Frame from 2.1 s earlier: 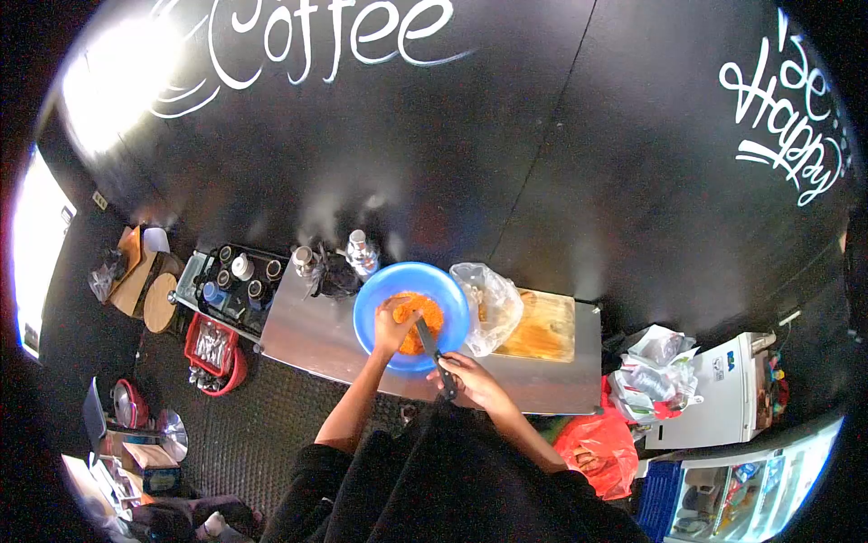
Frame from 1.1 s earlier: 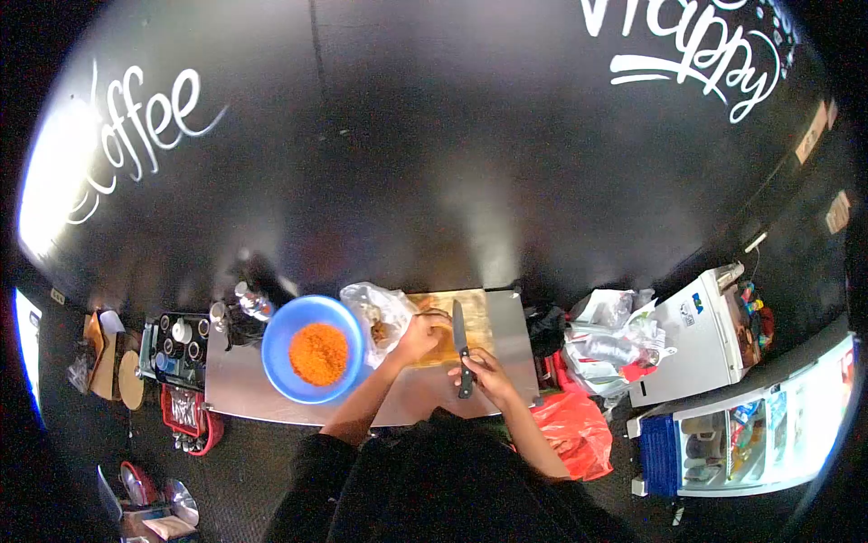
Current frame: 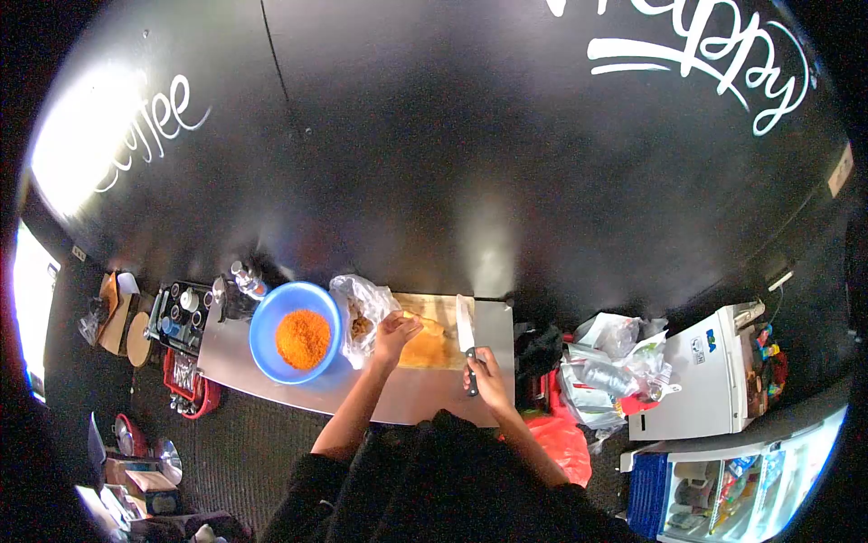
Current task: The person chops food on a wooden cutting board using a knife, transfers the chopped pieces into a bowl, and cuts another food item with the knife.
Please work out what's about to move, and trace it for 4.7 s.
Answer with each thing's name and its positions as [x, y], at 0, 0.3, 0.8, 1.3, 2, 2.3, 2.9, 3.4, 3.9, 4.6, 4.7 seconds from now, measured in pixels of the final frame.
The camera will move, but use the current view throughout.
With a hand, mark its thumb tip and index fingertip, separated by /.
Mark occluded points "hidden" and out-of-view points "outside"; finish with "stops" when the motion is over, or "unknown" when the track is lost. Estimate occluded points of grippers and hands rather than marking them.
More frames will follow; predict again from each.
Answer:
black-handled kitchen knife: [468, 346] [447, 353] [441, 360] [437, 354] [440, 341] [422, 321] [438, 316] [461, 333] [447, 348] [437, 375] [437, 376]
small orange-yellow root piece: [426, 323] [413, 341] [417, 341] [416, 341] [407, 336] [397, 341] [402, 342] [415, 327] [417, 334] [428, 343] [429, 343]
left hand: [411, 322]/[410, 318] [410, 336]/[408, 338] [415, 348]/[406, 347] [413, 347]/[405, 343] [406, 340]/[405, 345] [401, 339]/[403, 348] [401, 339]/[404, 341] [411, 330]/[413, 323] [412, 338]/[414, 316] [423, 347]/[424, 320] [424, 347]/[425, 319]
right hand: [468, 361]/[471, 356] [451, 371]/[457, 367] [442, 377]/[448, 367] [436, 364]/[443, 358] [439, 353]/[448, 335] [428, 330]/[431, 317] [439, 326]/[446, 324] [460, 348]/[458, 343] [456, 367]/[452, 349] [456, 392]/[449, 365] [457, 392]/[450, 364]

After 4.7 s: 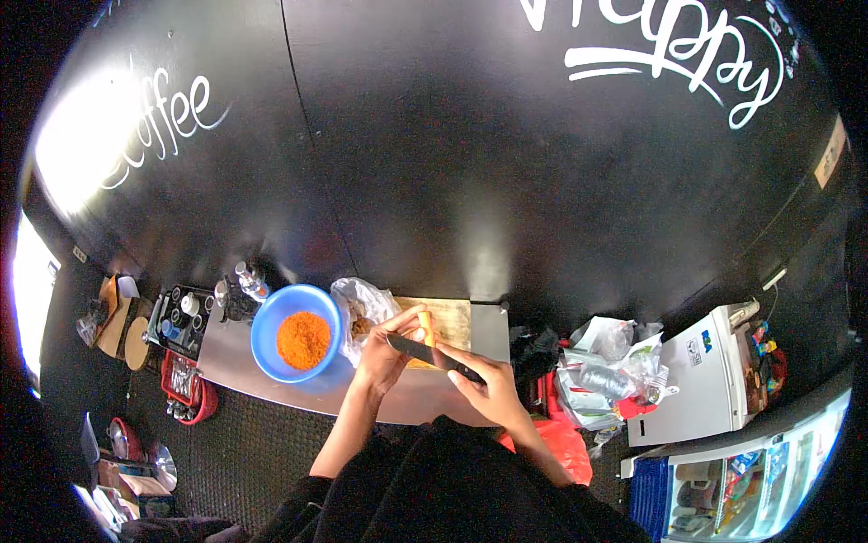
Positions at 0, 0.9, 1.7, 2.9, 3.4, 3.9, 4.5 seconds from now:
black-handled kitchen knife: [435, 357] [437, 356] [443, 359] [408, 344] [357, 337] [311, 343] [327, 335]
small orange-yellow root piece: [427, 329] [429, 330] [434, 332] [406, 321] [344, 314] [311, 317] [313, 315]
left hand: [423, 331]/[423, 306] [426, 334]/[426, 312] [428, 335]/[430, 309] [403, 331]/[402, 305] [339, 322]/[344, 294] [307, 338]/[313, 301] [315, 334]/[310, 301]
right hand: [454, 373]/[448, 346] [450, 372]/[444, 349] [461, 373]/[454, 347] [420, 364]/[421, 339] [369, 344]/[357, 346] [329, 362]/[319, 335] [335, 345]/[325, 348]

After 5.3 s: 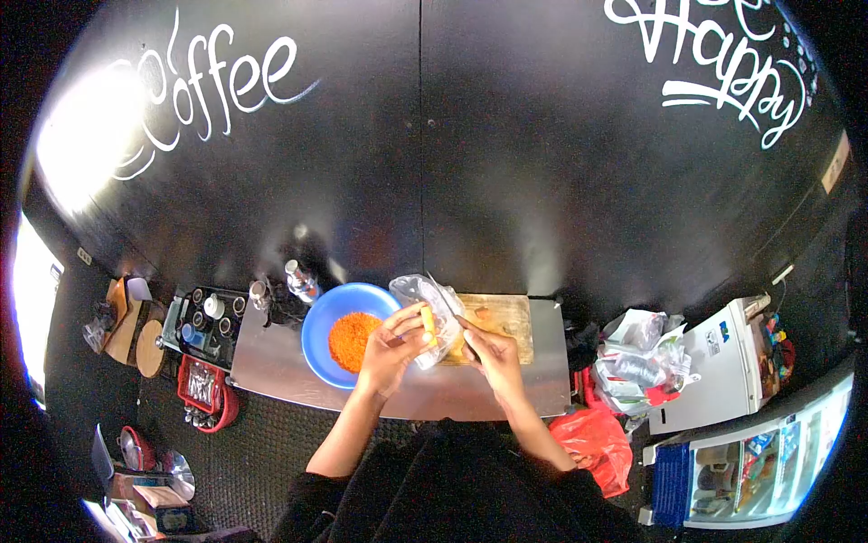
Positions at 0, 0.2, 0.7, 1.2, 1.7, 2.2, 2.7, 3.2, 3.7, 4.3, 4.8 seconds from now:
black-handled kitchen knife: [460, 330] [446, 319] [425, 306] [408, 380] [405, 385] [409, 383] [414, 385] [419, 387] [413, 386] [409, 375] [419, 364]
small orange-yellow root piece: [429, 323] [412, 322] [394, 344] [406, 354] [405, 358] [415, 359] [417, 358] [423, 360] [417, 358] [415, 352] [419, 341]
left hand: [428, 338]/[422, 307] [410, 334]/[406, 310] [393, 352]/[385, 325] [396, 362]/[403, 327] [394, 368]/[401, 349] [398, 358]/[413, 354] [403, 351]/[417, 345] [407, 366]/[423, 339] [397, 356]/[419, 336] [400, 364]/[418, 334] [406, 344]/[415, 323]
right hand: [468, 334]/[460, 321] [450, 323]/[443, 319] [430, 318]/[425, 308] [434, 388]/[423, 358] [430, 400]/[417, 370] [429, 401]/[424, 375] [431, 400]/[429, 372] [444, 401]/[439, 367] [437, 401]/[432, 369] [427, 393]/[426, 369] [437, 381]/[433, 352]

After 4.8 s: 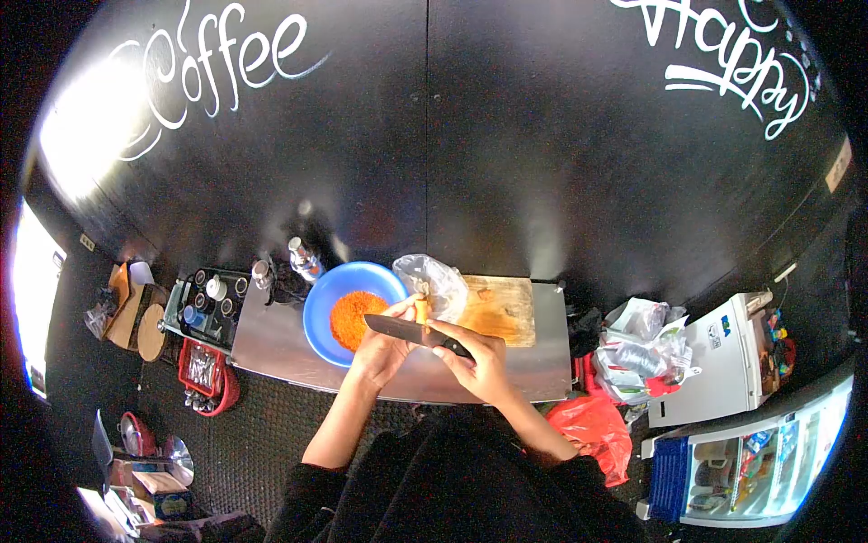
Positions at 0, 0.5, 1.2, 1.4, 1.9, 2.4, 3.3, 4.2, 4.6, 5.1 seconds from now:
black-handled kitchen knife: [420, 334] [422, 335] [421, 329] [419, 331] [413, 323] [412, 328] [417, 313] [418, 307] [422, 313] [436, 297]
small orange-yellow root piece: [422, 312] [430, 316] [430, 315] [429, 316] [420, 318] [419, 319] [423, 312] [423, 328] [427, 323] [440, 318]
left hand: [408, 315]/[418, 296] [421, 315]/[427, 297] [413, 310]/[427, 296] [416, 313]/[426, 296] [407, 318]/[416, 298] [401, 322]/[418, 300] [405, 308]/[425, 289] [418, 314]/[429, 298] [411, 301]/[427, 293] [433, 304]/[440, 287]
right hand: [439, 352]/[436, 322] [442, 352]/[439, 319] [441, 347]/[440, 313] [437, 350]/[436, 318] [425, 341]/[426, 317] [425, 344]/[427, 315] [426, 330]/[436, 290] [432, 324]/[437, 289] [440, 327]/[442, 291] [452, 311]/[453, 279]

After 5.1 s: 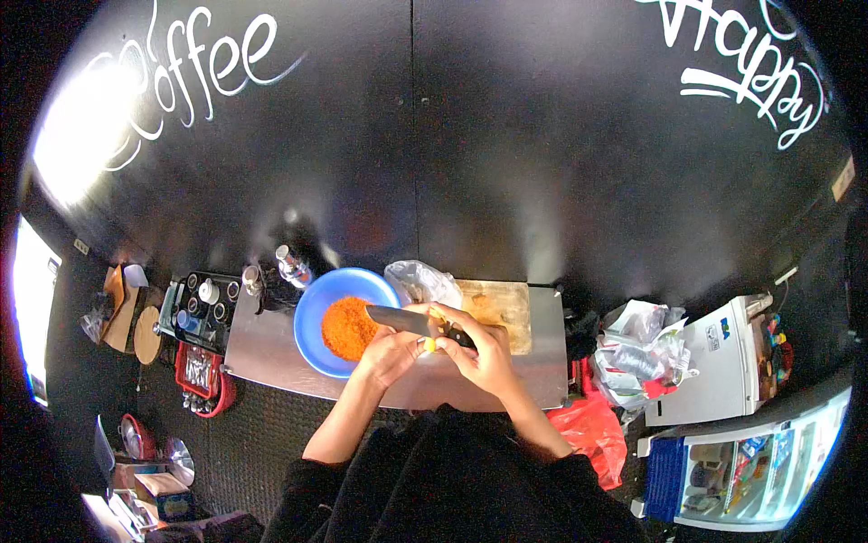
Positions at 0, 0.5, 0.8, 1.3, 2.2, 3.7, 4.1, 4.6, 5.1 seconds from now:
black-handled kitchen knife: [425, 324] [424, 291] [422, 279] [419, 284] [430, 273] [472, 337] [455, 353] [464, 348] [428, 295]
small orange-yellow root piece: [430, 342] [428, 312] [424, 304] [408, 307] [426, 318] [456, 307] [440, 323] [431, 318] [383, 314]
left hand: [422, 328]/[429, 308] [421, 300]/[425, 284] [415, 293]/[421, 285] [399, 302]/[408, 294] [415, 314]/[421, 306] [457, 325]/[445, 284] [442, 345]/[428, 298] [437, 336]/[425, 297] [382, 322]/[372, 302]
right hand: [441, 339]/[442, 305] [439, 306]/[435, 273] [433, 296]/[426, 274] [427, 295]/[420, 283] [433, 292]/[439, 292] [499, 354]/[487, 325] [479, 369]/[468, 339] [482, 365]/[477, 342] [439, 306]/[438, 299]

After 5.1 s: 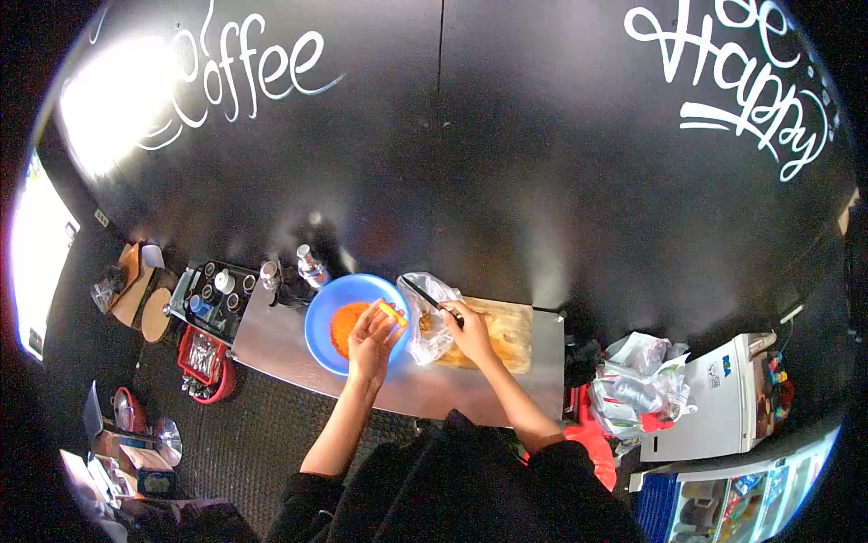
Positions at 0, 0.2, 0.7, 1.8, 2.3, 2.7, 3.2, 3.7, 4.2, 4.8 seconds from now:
black-handled kitchen knife: [435, 303] [438, 305] [445, 317] [447, 353] [451, 356] [441, 352] [454, 335] [439, 342] [441, 332] [445, 341]
small orange-yellow root piece: [392, 314] [398, 311] [417, 312] [433, 327] [438, 328] [429, 326] [435, 323] stops
left hand: [390, 320]/[382, 302] [394, 319]/[388, 299] [410, 320]/[408, 296] [438, 343]/[427, 306] [442, 344]/[434, 306] [436, 342]/[425, 307] [432, 332]/[427, 299] stops
right hand: [444, 314]/[444, 308] [436, 315]/[442, 309] [454, 325]/[452, 305] [463, 369]/[460, 341] [466, 372]/[461, 346] [454, 365]/[452, 343] [474, 339]/[450, 341] [456, 360]/[451, 332] [451, 349]/[453, 327] [457, 359]/[450, 329]

